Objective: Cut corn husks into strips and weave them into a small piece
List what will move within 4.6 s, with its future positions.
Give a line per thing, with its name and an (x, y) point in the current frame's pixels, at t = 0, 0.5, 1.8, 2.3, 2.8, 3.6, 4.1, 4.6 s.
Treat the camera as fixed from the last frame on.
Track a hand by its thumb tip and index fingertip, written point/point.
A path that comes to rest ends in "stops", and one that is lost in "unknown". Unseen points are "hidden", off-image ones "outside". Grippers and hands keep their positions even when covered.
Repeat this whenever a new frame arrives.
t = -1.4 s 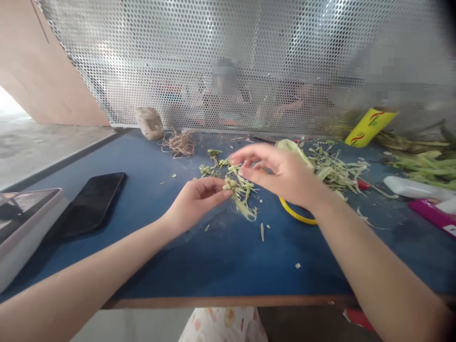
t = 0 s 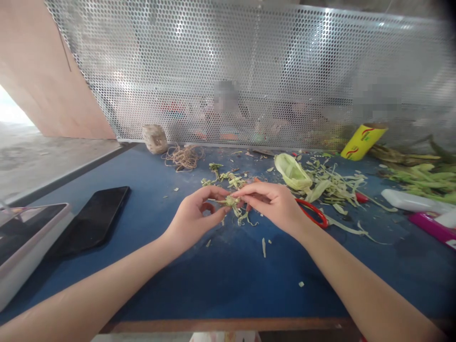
small woven corn husk piece: (232, 201) (235, 205) (228, 195) (230, 196) (239, 184) (259, 174) (229, 198) (229, 199)
left hand: (229, 208)/(229, 197) (236, 213)/(234, 197) (226, 197)/(226, 195) (225, 198)/(230, 198) (234, 224)/(240, 210) (229, 223)/(242, 215) (227, 200)/(224, 204) (228, 200)/(224, 211)
right hand: (244, 200)/(232, 197) (243, 200)/(234, 199) (233, 213)/(230, 213) (229, 216)/(226, 218) (226, 213)/(244, 211) (242, 201)/(264, 195) (231, 213)/(241, 220) (231, 208)/(229, 216)

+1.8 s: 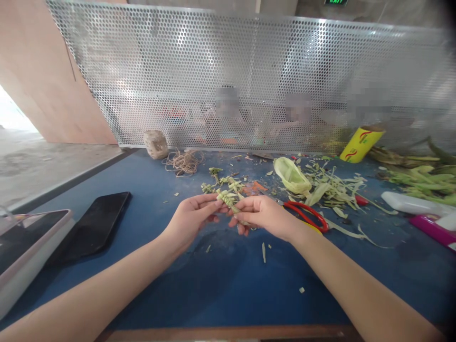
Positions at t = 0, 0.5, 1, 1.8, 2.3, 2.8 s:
small woven corn husk piece: (227, 199) (230, 201) (239, 189) (258, 178) (228, 203) (229, 204)
left hand: (226, 202)/(226, 199) (225, 203)/(230, 203) (234, 229)/(240, 214) (229, 228)/(242, 220) (227, 205)/(223, 209) (227, 205)/(223, 216)
right hand: (233, 218)/(229, 218) (229, 220)/(226, 222) (226, 217)/(243, 216) (241, 206)/(264, 200) (231, 218)/(241, 225) (231, 213)/(229, 221)

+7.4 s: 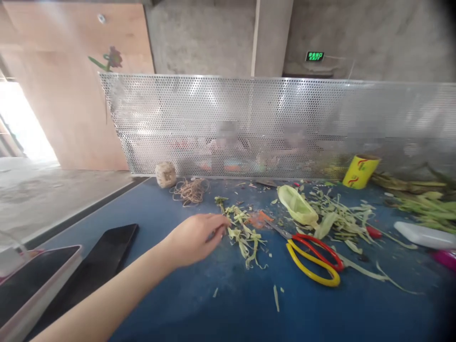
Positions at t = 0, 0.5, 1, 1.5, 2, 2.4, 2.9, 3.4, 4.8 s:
red and yellow scissors: (306, 253) (306, 253) (306, 253) (300, 244) (298, 241) (302, 235) (314, 228) (319, 229) (312, 227)
tangle of brown twine: (190, 192) (190, 192) (190, 192) (195, 185) (194, 186) (194, 190) (197, 189) stops
left hand: (221, 226)/(232, 222) (196, 227)/(234, 212) (180, 204)/(188, 199) (181, 187)/(181, 189) (182, 179)/(184, 176) (181, 182)/(183, 178) (188, 177)/(185, 176) (185, 163)/(185, 165) (201, 181)/(202, 179)

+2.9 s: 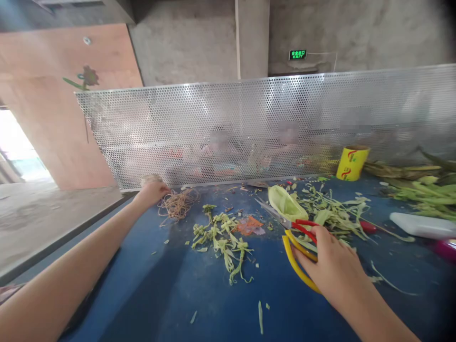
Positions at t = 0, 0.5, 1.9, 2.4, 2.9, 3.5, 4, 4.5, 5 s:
red and yellow scissors: (294, 239) (298, 240) (293, 237) (292, 233) (287, 232) (192, 270) (148, 268) (153, 264) (155, 259)
tangle of brown twine: (177, 204) (176, 203) (181, 204) (183, 198) (174, 199) (143, 203) (90, 209) (88, 220) (105, 213)
left hand: (171, 191)/(170, 190) (166, 177)/(168, 179) (188, 193)/(190, 190) (178, 150)/(177, 149) unknown
right hand: (296, 247)/(308, 238) (296, 246)/(308, 239) (293, 251)/(304, 243) (292, 251)/(303, 241) (295, 253)/(301, 243) (220, 227)/(203, 280) (197, 213)/(152, 277) (201, 211)/(166, 274) (203, 212)/(166, 270)

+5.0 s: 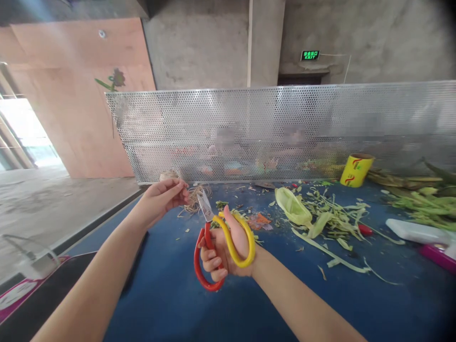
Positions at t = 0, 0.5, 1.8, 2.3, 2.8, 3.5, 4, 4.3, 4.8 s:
red and yellow scissors: (216, 232) (217, 234) (216, 239) (217, 239) (224, 232) (236, 236) (228, 249) (230, 248) (227, 252)
short length of twine: hidden hidden hidden hidden hidden hidden (186, 249) (164, 251) (179, 255)
left hand: (188, 185)/(188, 189) (183, 202)/(181, 204) (185, 214)/(178, 222) (178, 215)/(168, 222) (196, 217)/(193, 222) (197, 186)/(200, 191) (195, 199)/(200, 200) (189, 202)/(194, 204) (195, 209)/(199, 211)
right hand: (230, 205)/(211, 244) (229, 211)/(207, 247) (221, 216)/(208, 250) (220, 216)/(212, 252) (231, 209)/(218, 242) (219, 234)/(231, 240) (211, 255)/(227, 256) (215, 251)/(227, 257) (213, 260)/(225, 264)

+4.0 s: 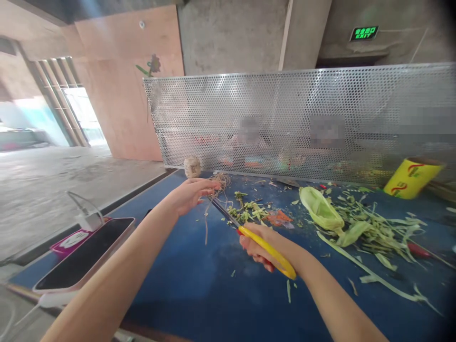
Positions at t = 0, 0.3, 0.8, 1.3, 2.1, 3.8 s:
red and yellow scissors: (248, 237) (250, 235) (246, 239) (247, 238) (264, 224) (262, 225)
short length of twine: (207, 228) (187, 226) (200, 232) (200, 235) (190, 264) (190, 264)
left hand: (218, 182)/(222, 184) (212, 184)/(216, 187) (217, 192)/(220, 195) (219, 193)/(222, 196) (214, 202)/(223, 196) (210, 175)/(210, 172)
right hand: (231, 238)/(245, 243) (236, 235)/(245, 244) (233, 243)/(242, 251) (232, 243)/(243, 249) (251, 225)/(265, 232) (256, 224)/(266, 228)

